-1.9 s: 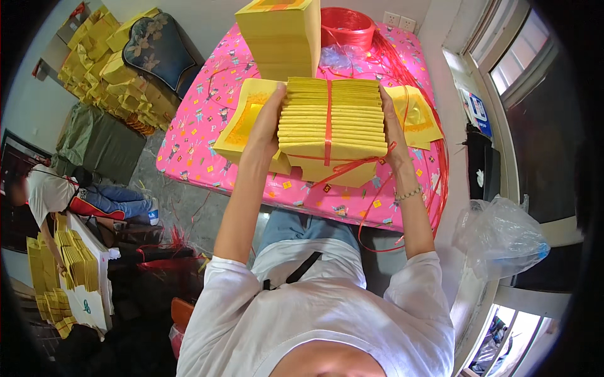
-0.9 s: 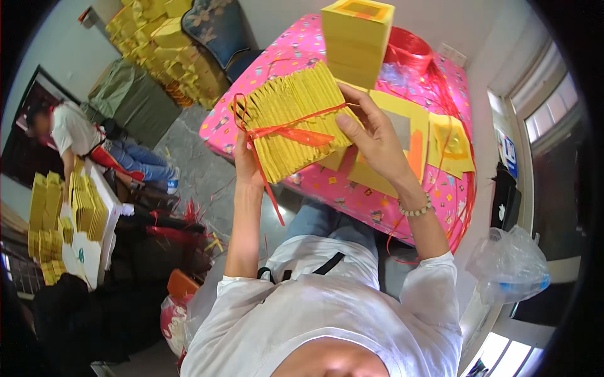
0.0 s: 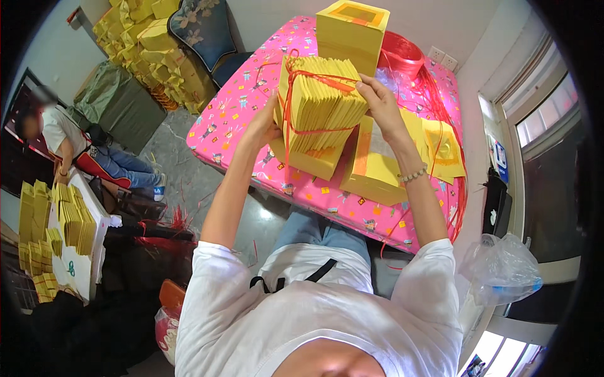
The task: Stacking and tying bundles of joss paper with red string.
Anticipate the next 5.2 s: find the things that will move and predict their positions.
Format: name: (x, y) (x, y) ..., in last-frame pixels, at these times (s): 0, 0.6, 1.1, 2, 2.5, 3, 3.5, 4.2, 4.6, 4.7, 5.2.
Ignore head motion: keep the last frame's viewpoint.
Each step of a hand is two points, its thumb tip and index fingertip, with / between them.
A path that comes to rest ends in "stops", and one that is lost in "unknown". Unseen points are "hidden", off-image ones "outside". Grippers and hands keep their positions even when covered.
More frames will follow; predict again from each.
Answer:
joss paper bundle tied with red string: (321, 104) (312, 108) stops
left hand: (273, 90)/(286, 99) (319, 55)/(296, 53) (311, 67)/(301, 66) (307, 68)/(299, 69) (307, 69)/(299, 69) (305, 70)/(298, 70) (303, 65)/(293, 66) (306, 67)/(296, 66) (305, 66)/(295, 66) (307, 65)/(297, 66) (310, 66)/(298, 71)
right hand: (356, 82)/(353, 77) (335, 75)/(337, 72) (316, 70)/(316, 59) (315, 71)/(313, 62) (315, 73)/(310, 62) (315, 74)/(310, 63) (318, 107)/(315, 69) (319, 105)/(318, 70) (318, 102)/(317, 68) (320, 101)/(318, 69) (327, 91)/(318, 75)

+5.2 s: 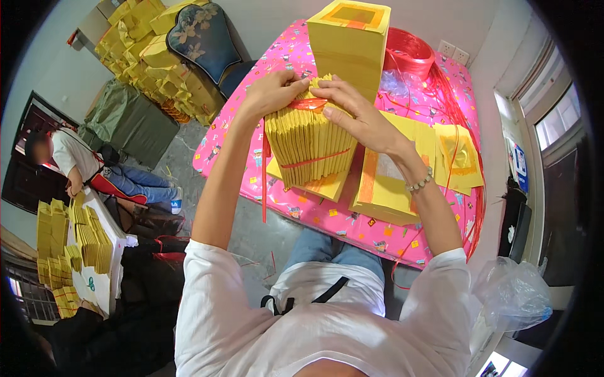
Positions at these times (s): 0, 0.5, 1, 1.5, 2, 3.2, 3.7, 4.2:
joss paper bundle tied with red string: (311, 134) (313, 134) (354, 119) (410, 154) (408, 155) (414, 154) (413, 152) (410, 148)
left hand: (308, 82)/(298, 87) (329, 117)/(311, 74) (367, 114)/(360, 46) (410, 154)/(419, 87) (413, 161)/(414, 88) (419, 168)/(415, 93) (415, 164)/(416, 93) (426, 116)/(405, 60)
right hand: (327, 113)/(316, 93) (330, 106)/(320, 88) (382, 94)/(372, 67) (426, 144)/(424, 119) (424, 142)/(422, 118) (423, 108)/(420, 101) (424, 105)/(420, 98) (441, 101)/(435, 78)

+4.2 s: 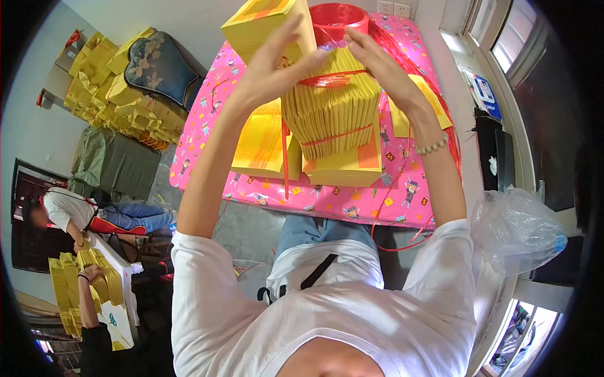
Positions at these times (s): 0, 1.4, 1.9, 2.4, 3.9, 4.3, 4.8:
joss paper bundle tied with red string: (331, 106) (221, 97) (191, 170) (200, 171) (206, 86) stops
left hand: (329, 69)/(304, 28) (178, 133)/(205, 106) (178, 196)/(191, 178) (189, 183)/(194, 195) (292, 170)/(291, 139) (316, 172)/(319, 147) (315, 171)/(320, 147)
right hand: (349, 50)/(347, 33) (252, 134)/(227, 74) (203, 184)/(173, 168) (246, 224)/(226, 212) (377, 179)/(384, 156) (379, 175)/(386, 152) (381, 174)/(388, 155)

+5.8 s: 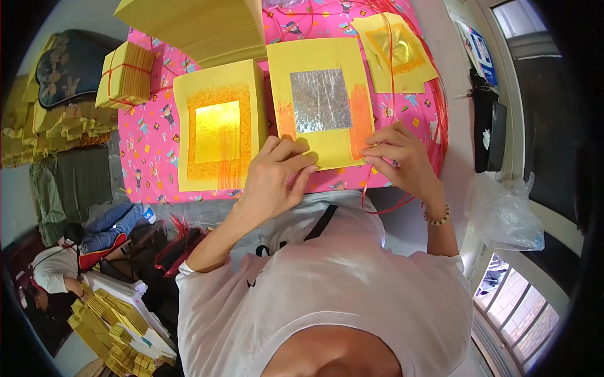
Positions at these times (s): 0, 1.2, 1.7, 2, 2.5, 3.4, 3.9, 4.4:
thin sheaf of yellow joss paper: (319, 102) (325, 104) (321, 87) (322, 105) (343, 131) (342, 97) (347, 89) (343, 91)
left hand: (308, 169)/(312, 159) (318, 156)/(320, 138) (264, 136)/(268, 122) (272, 130)/(261, 114) (317, 127)/(313, 91) (331, 107)/(318, 75) (331, 90)/(326, 62) (341, 84)/(334, 69)
right hand: (371, 161)/(371, 154) (366, 139)/(369, 134) (376, 94)/(395, 56) (369, 99)/(392, 55) (365, 174)/(355, 63) (352, 119)/(356, 80) (357, 88)/(354, 68) (358, 79)/(346, 66)

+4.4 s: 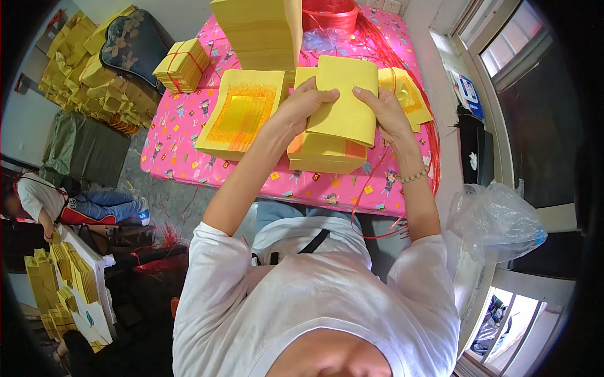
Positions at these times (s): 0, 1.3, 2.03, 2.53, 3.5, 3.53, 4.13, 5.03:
thin sheaf of yellow joss paper: (344, 100) (358, 140) (351, 134) (378, 166) (387, 155) stops
left hand: (342, 90)/(340, 85) (332, 132)/(330, 110) (321, 128)/(319, 110) (346, 161)/(345, 145) (324, 158)/(326, 145) (324, 158)/(325, 145) (328, 151)/(325, 145) (324, 132)/(329, 122)
right hand: (355, 90)/(350, 87) (365, 135)/(357, 138) (353, 177)/(348, 172) (390, 150)/(378, 149) (402, 141)/(410, 133) (397, 140)/(404, 131) (364, 152)/(366, 148) (361, 126)/(366, 117)

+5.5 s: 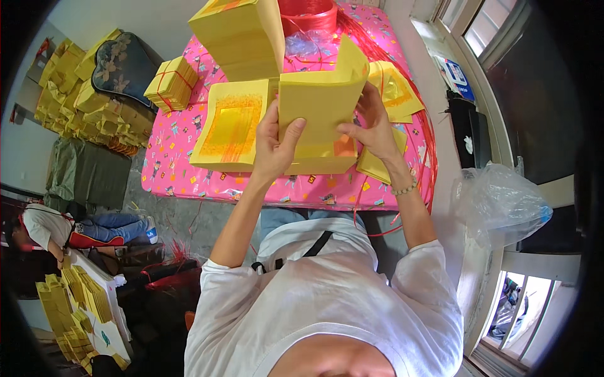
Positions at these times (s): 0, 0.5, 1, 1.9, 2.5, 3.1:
thin sheaf of yellow joss paper: (323, 106) (330, 110) (333, 112) (336, 103) (336, 108) (339, 128)
left hand: (304, 119)/(301, 107) (318, 120)/(307, 91) (323, 118)/(313, 93) (325, 99)/(321, 79) (330, 97)/(332, 91) (331, 121)/(329, 101)
right hand: (337, 126)/(355, 77) (334, 134)/(342, 99) (339, 129)/(348, 102) (344, 108)/(345, 95) (347, 101)/(342, 94) (368, 95)/(360, 96)

